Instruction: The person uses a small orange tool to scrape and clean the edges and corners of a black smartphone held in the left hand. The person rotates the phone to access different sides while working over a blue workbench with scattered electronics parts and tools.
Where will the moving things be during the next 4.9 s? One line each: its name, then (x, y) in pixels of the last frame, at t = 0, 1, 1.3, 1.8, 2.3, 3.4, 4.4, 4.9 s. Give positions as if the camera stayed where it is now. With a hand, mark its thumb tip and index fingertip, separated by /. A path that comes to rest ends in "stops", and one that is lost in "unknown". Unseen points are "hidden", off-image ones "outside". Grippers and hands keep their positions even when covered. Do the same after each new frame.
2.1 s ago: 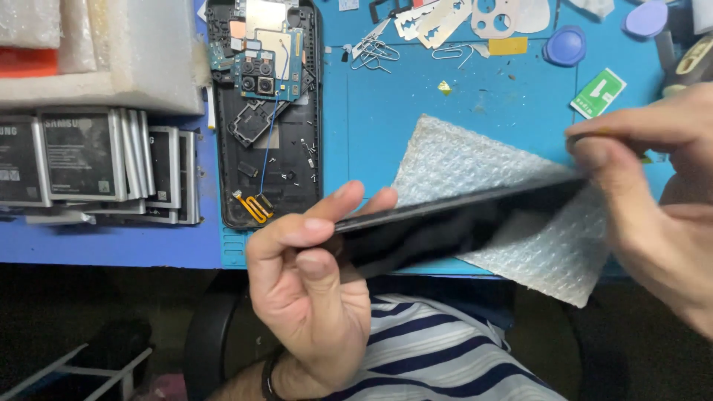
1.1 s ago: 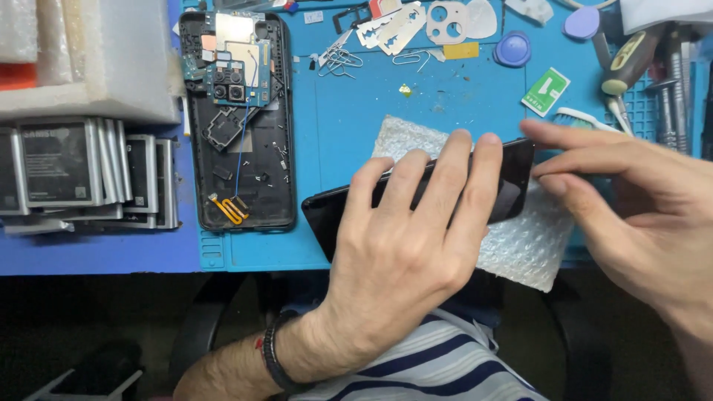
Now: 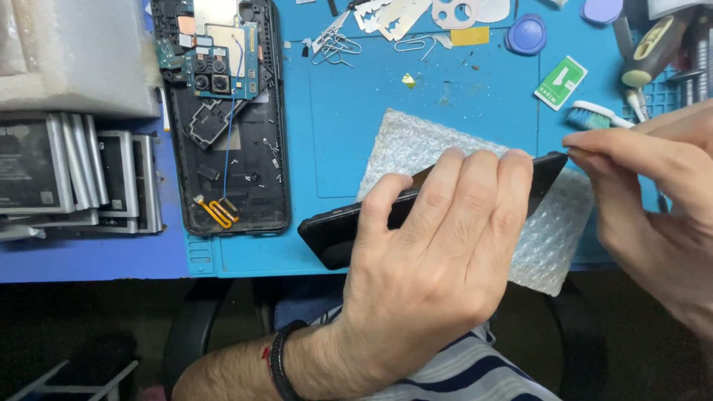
small scraper blade with orange tape: (577, 150) (578, 159) (564, 157) (569, 149) (572, 158) (628, 141) (584, 157) (579, 157)
left hand: (510, 188)/(511, 154) (503, 183)/(512, 149) (499, 180)/(509, 150) (496, 182)/(505, 149) (503, 195)/(516, 158) (527, 183)/(518, 159) (518, 189)/(519, 157) (520, 191)/(521, 161)
right hand: (577, 140)/(580, 135) (583, 158)/(589, 138) (573, 151)/(567, 131) (578, 140)/(569, 151) (558, 147)/(556, 147) (623, 146)/(613, 142) (586, 149)/(576, 148) (570, 174)/(572, 168)

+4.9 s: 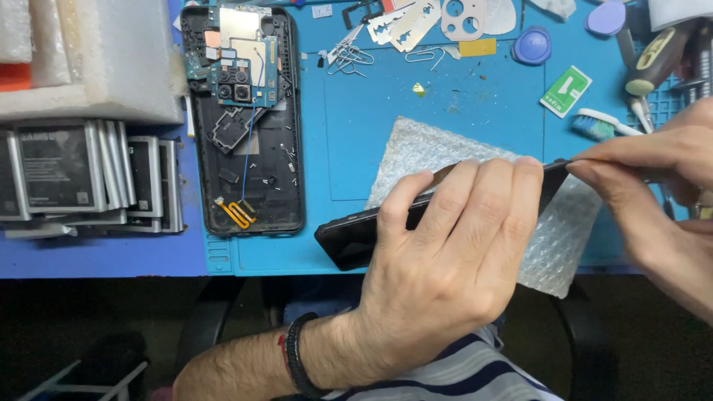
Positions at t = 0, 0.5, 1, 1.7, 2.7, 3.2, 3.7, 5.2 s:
black smartphone: (441, 215) (440, 213) (439, 206) (435, 203) stops
small scraper blade with orange tape: (582, 160) (583, 158) (598, 139) (574, 141) (574, 133) (572, 147) (585, 150) (574, 128)
left hand: (523, 192)/(523, 163) (514, 191)/(521, 158) (498, 173)/(515, 141) (497, 179)/(509, 137) (490, 167)/(503, 132) (496, 172)/(508, 136) (483, 163)/(502, 132) (489, 172)/(504, 134)
right hand: (573, 178)/(575, 172) (580, 154)/(570, 157) (584, 142)/(599, 139) (560, 141)/(576, 137) (560, 129)/(574, 133) (555, 147)/(566, 153) (571, 150)/(581, 153) (560, 126)/(571, 133)

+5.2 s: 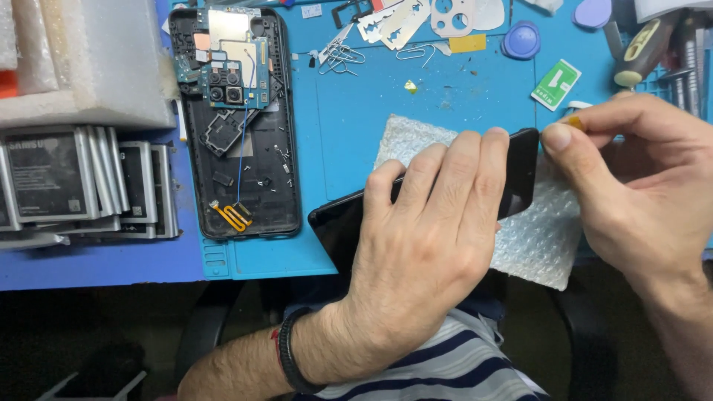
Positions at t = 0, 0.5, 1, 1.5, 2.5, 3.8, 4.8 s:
small scraper blade with orange tape: (565, 124) (560, 141) (563, 118) (555, 146) (563, 137) (557, 152) (543, 169)
left hand: (482, 168)/(496, 131) (473, 171)/(493, 128) (481, 161)/(495, 129) (489, 199)/(493, 129) (473, 169)/(494, 129) (489, 210)/(494, 131) (488, 221)/(474, 127)
right hand: (551, 122)/(563, 128) (545, 141)/(553, 146) (549, 115)/(562, 125) (541, 144)/(553, 152) (553, 131)/(564, 143) (542, 154)/(552, 168) (540, 165)/(548, 177)

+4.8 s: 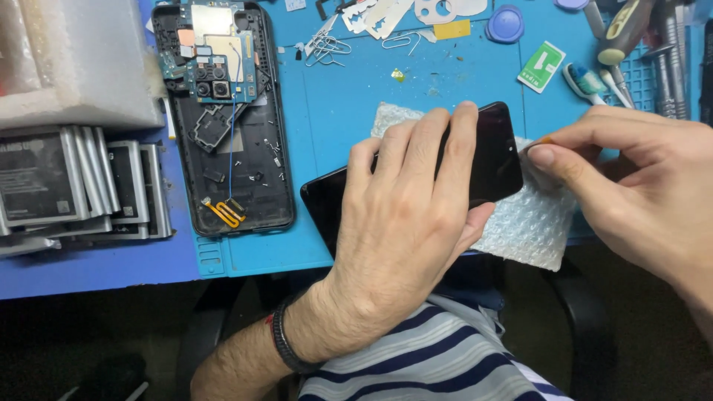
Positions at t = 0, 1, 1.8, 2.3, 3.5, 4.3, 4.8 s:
black smartphone: (414, 184) (413, 186) (414, 185) (414, 186) (417, 185) (411, 159) (394, 166)
small scraper blade with orange tape: (536, 149) (538, 164) (529, 138) (536, 160) (568, 147) (588, 89) (461, 58)
left hand: (484, 205)/(465, 107) (487, 206)/(463, 110) (490, 208)/(466, 110) (490, 207)/(460, 110) (492, 200)/(472, 84) (480, 74)/outside (397, 48)/(338, 30)
right hand: (533, 145)/(542, 157) (530, 166)/(536, 184) (530, 134)/(535, 156) (530, 164)/(536, 182) (554, 159)/(549, 169) (559, 112)/outside (441, 80)/(450, 66)

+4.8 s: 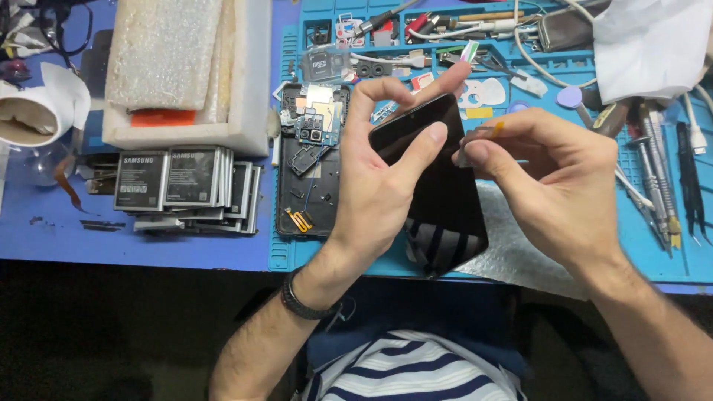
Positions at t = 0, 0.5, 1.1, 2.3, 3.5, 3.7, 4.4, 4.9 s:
black smartphone: (432, 187) (407, 151) (414, 139) (412, 139) (398, 153) (395, 152) (390, 153) (389, 153)
small scraper blade with orange tape: (479, 136) (479, 145) (478, 48) (481, 60) (473, 158) (473, 174) (474, 207) (476, 210)
left hand: (440, 125)/(411, 114) (352, 81)/(459, 66) (371, 55)/(435, 56) (375, 76)/(445, 60) (353, 113)/(415, 82) (346, 108)/(407, 81) (338, 109)/(398, 84) (336, 108)/(397, 83)
right hand: (466, 147)/(472, 140) (462, 159)/(465, 153) (474, 54)/(470, 45) (471, 68)/(482, 70) (467, 157)/(476, 173) (470, 175)/(475, 188) (471, 213)/(476, 219) (477, 222)/(477, 205)

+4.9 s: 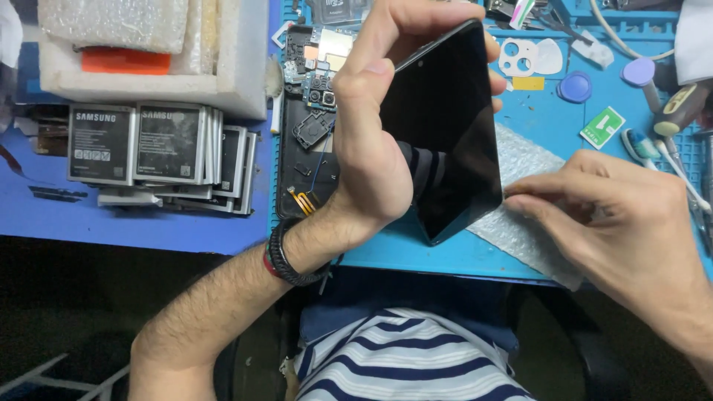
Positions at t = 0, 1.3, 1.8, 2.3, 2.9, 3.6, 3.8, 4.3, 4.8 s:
black smartphone: (444, 133) (444, 141) (445, 133) (442, 128) (446, 134) (456, 143) (456, 143) (451, 139) (456, 143)
small scraper blade with orange tape: (513, 196) (527, 33) (524, 133) (512, 188) (522, 119) (536, 87) (540, 21) (536, 61) (516, 129)
left hand: (379, 62)/(466, 27) (386, 70)/(474, 31) (395, 65)/(477, 25) (379, 59)/(466, 24) (391, 65)/(475, 33) (396, 77)/(496, 36) (398, 74)/(491, 34) (395, 76)/(486, 36) (398, 57)/(480, 37)
right hand: (513, 211)/(514, 190) (512, 38)/(532, 51) (513, 127)/(524, 150) (509, 187)/(518, 199) (517, 112)/(522, 136) (528, 82)/(536, 95) (517, 12)/(536, 46) (518, 51)/(534, 85) (512, 126)/(522, 144)

